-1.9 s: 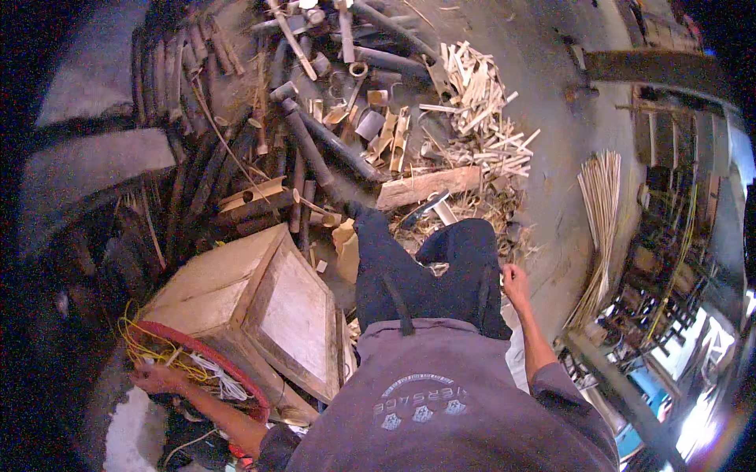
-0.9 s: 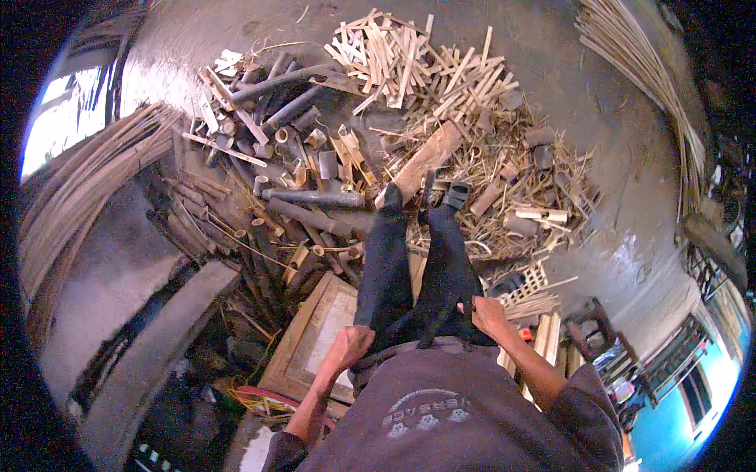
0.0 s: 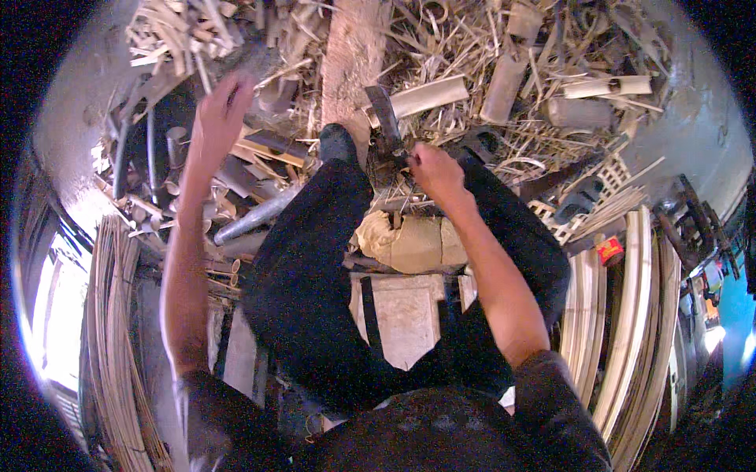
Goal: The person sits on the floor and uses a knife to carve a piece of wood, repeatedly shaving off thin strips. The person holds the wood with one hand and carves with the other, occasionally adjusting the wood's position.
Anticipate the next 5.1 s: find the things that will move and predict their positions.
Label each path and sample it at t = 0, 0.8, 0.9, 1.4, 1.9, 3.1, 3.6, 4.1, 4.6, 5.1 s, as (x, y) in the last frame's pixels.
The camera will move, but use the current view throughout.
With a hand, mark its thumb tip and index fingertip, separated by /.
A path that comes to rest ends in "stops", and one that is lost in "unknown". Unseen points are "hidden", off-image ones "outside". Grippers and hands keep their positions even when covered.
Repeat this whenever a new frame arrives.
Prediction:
large knife with black handle: (385, 120) (406, 110) (397, 109) (393, 81) (443, 87) (364, 138) (421, 109) (330, 112) (329, 106) (320, 110)
bamboo piece with dark outer skin: (423, 98) (423, 98) (423, 98) (423, 98) (423, 98) (228, 161) (301, 125) (333, 132) (338, 127) (331, 111)
left hand: (246, 86)/(243, 92) outside outside (368, 193)/(364, 170) (377, 217)/(380, 193) (245, 156)/(239, 142) (318, 120)/(310, 115) (346, 126)/(337, 119) (348, 130)/(343, 120) (345, 134)/(327, 123)
right hand: (410, 162)/(421, 160) (393, 155)/(412, 140) (391, 154)/(409, 139) (384, 141)/(404, 131) (439, 153)/(432, 133) (390, 167)/(396, 166) (423, 182)/(434, 155) (366, 180)/(360, 173) (363, 179)/(372, 164) (368, 193)/(376, 176)

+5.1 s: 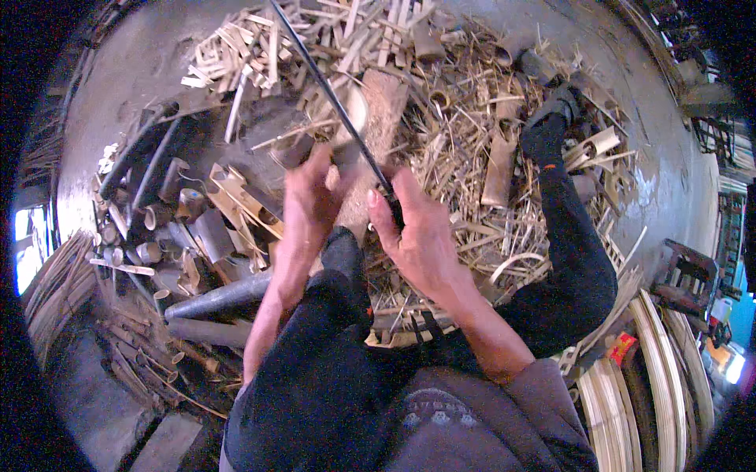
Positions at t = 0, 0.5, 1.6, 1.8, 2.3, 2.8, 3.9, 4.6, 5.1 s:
large knife with black handle: (340, 112) (362, 136) (362, 179) (401, 175) (365, 175) (450, 124) (353, 147) (323, 211) (337, 201)
bamboo piece with dark outer skin: (346, 127) (370, 152) (379, 167) (297, 143) (354, 184) (335, 197) (314, 177) (360, 177) (338, 174)
wide pale curved bamboo offcut: hidden hidden (396, 140) (428, 162) stops
left hand: (349, 174)/(334, 158) (371, 183)/(366, 167) (362, 192)/(357, 191) (326, 158)/(326, 158) (344, 196)/(352, 199) (318, 242)/(330, 236) (327, 179)/(331, 166) (353, 232)/(357, 207) (346, 216)/(347, 217)
right hand: (372, 195)/(384, 180) (387, 196)/(403, 190) (378, 222)/(385, 213) (409, 218)/(417, 219) (405, 216)/(413, 204) (451, 167)/(454, 170) (380, 191)/(390, 187) (387, 206)/(395, 193) (394, 227)/(399, 212)

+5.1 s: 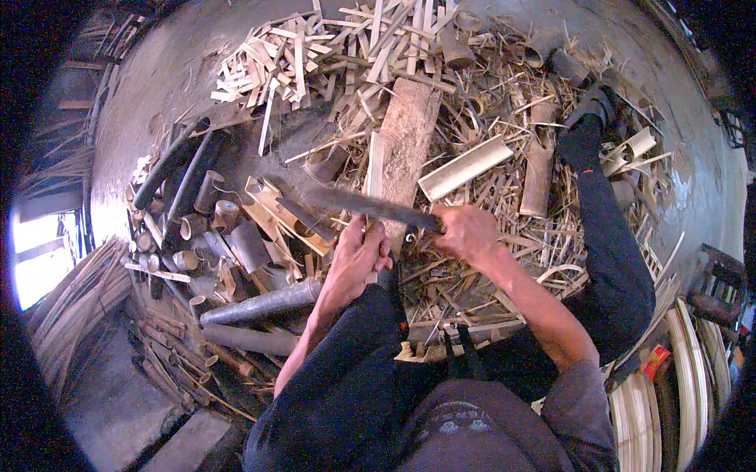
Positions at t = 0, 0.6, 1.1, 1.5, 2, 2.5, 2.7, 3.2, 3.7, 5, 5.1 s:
large knife with black handle: (376, 209) (393, 181) (379, 210) (373, 169) (355, 208) (366, 215) (412, 165) (461, 240) (432, 186) (403, 191) (403, 191)
bamboo piece with dark outer skin: (374, 183) (388, 203) (391, 192) (391, 249) (368, 171) (397, 188) (389, 211) (318, 169) (347, 174) (409, 218) (409, 219)
left hand: (384, 225)/(386, 226) (387, 251)/(394, 228) (387, 245)/(394, 230) (383, 255)/(417, 240) (371, 210)/(377, 203) (391, 239)/(399, 228) (384, 254)/(392, 243) (329, 168)/(323, 153) (353, 178)/(344, 154) (414, 234)/(414, 212) (414, 233)/(414, 211)
right hand: (435, 235)/(439, 219) (439, 213)/(450, 203) (436, 221)/(445, 205) (435, 187)/(440, 177) (420, 224)/(426, 213) (432, 224)/(438, 206) (460, 186)/(472, 177) (454, 254)/(461, 257) (438, 238)/(440, 207) (429, 233)/(425, 267) (430, 231)/(425, 269)

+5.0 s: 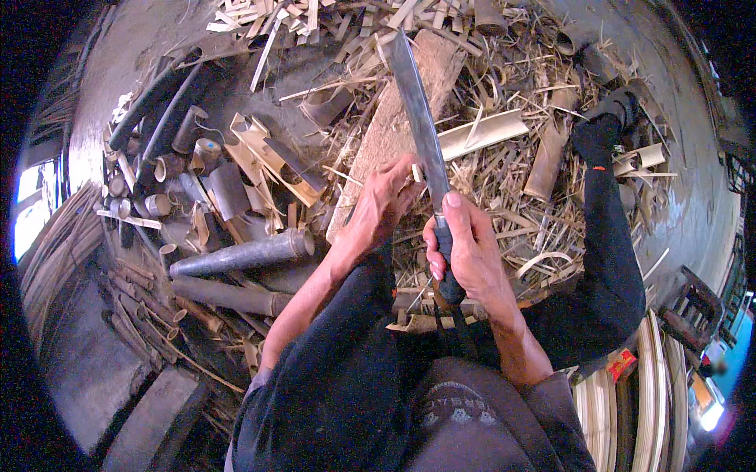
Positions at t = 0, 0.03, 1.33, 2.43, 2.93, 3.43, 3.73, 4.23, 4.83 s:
large knife with black handle: (425, 142) (425, 142) (422, 140) (381, 122) (375, 171) (386, 194) (367, 180) (400, 180) (443, 176)
bamboo piece with dark outer skin: (417, 173) (417, 174) (419, 170) (404, 164) (392, 172) (383, 169) (380, 167) (356, 159) (369, 142)
left hand: (420, 192)/(424, 167) (420, 191)/(424, 167) (423, 184)/(424, 165) (391, 173)/(391, 153) (339, 170)/(343, 185) (334, 167)/(343, 186) (334, 166)/(340, 183) (308, 147)/(322, 153) (368, 131)/(366, 115)
right hand: (450, 194)/(435, 230) (451, 192)/(436, 233) (448, 196)/(427, 195) (401, 206)/(409, 168) (386, 216)/(393, 209) (403, 219)/(397, 225) (416, 210)/(410, 220) (414, 211)/(415, 216) (438, 210)/(450, 183)

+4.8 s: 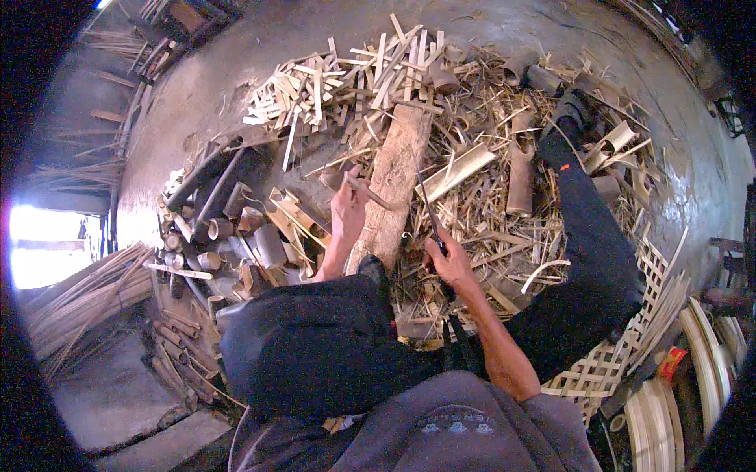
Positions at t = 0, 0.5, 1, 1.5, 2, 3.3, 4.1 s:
large knife with black handle: (430, 212) (392, 172) (386, 172) (386, 173) (381, 168) (365, 162) (401, 179)
bamboo piece with dark outer skin: (367, 192) (391, 199) (396, 198) (397, 197) (395, 197) (395, 206) (398, 188)
left hand: (365, 184)/(363, 174) (395, 205)/(392, 198) (398, 207)/(395, 195) (398, 207)/(395, 195) (397, 204)/(396, 190) (384, 234)/(375, 208) (406, 158)/(400, 151)
right hand: (430, 239)/(438, 218) (412, 201)/(410, 233) (406, 200)/(404, 235) (405, 200)/(405, 235) (399, 211)/(399, 211) (394, 219)/(395, 198) (414, 202)/(416, 198)

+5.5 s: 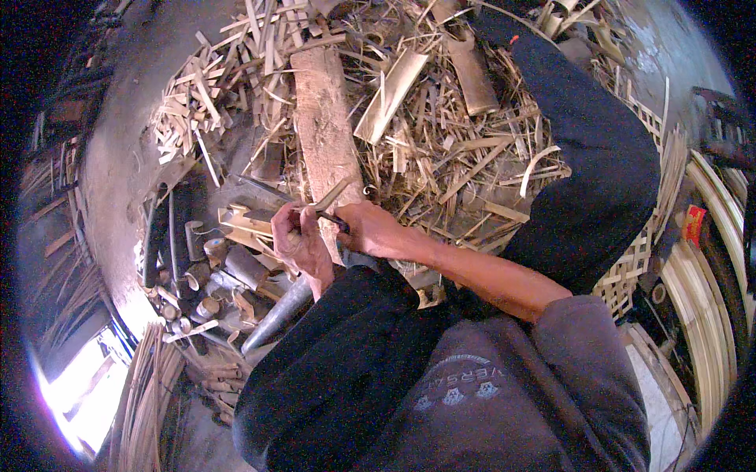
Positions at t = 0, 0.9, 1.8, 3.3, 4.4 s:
large knife with black handle: (295, 202) (332, 180) (376, 204) (363, 175) (370, 162)
bamboo piece with dark outer skin: (321, 204) (314, 164) (255, 189) (308, 192) (279, 180)
left hand: (311, 204)/(295, 203) (309, 135)/(298, 141) (214, 206)/(222, 199) (284, 209)/(302, 213) (281, 170)/(278, 159)
right hand: (340, 231)/(343, 223) (356, 196)/(363, 192) (417, 225)/(411, 201) (389, 196)/(402, 201) (393, 197)/(402, 195)

